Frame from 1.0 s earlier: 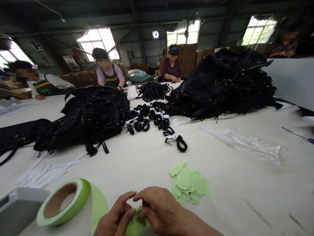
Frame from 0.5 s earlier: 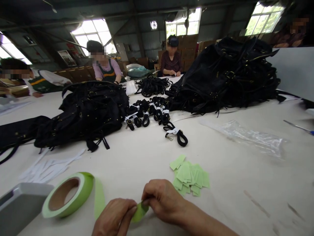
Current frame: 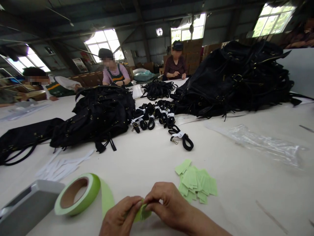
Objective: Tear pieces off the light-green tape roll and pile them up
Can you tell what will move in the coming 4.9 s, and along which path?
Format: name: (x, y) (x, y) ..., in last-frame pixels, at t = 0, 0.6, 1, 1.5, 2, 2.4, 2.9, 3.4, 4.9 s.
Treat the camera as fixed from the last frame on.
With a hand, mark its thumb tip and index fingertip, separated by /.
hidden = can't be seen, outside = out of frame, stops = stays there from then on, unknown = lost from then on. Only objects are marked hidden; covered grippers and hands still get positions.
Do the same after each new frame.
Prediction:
left hand: (140, 205)/(142, 202) (142, 205)/(143, 195) unknown
right hand: (148, 207)/(142, 205) (151, 207)/(145, 207) (155, 207)/(149, 208) (158, 190)/(159, 193) (146, 212)/(142, 211) (151, 209)/(143, 209) (159, 185)/(157, 188) (148, 210)/(139, 201) (150, 204)/(140, 197)

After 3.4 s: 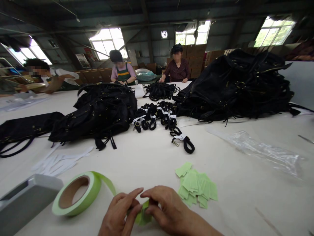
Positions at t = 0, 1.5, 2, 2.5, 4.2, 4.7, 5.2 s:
light-green tape roll: (77, 194) hidden hidden (79, 198) hidden hidden (83, 200)
right hand: (148, 211)/(140, 201) (151, 205)/(141, 198) (157, 206)/(153, 207) (148, 208)/(141, 201) (152, 203)/(142, 195) (152, 209)/(147, 206) (153, 206)/(149, 207)

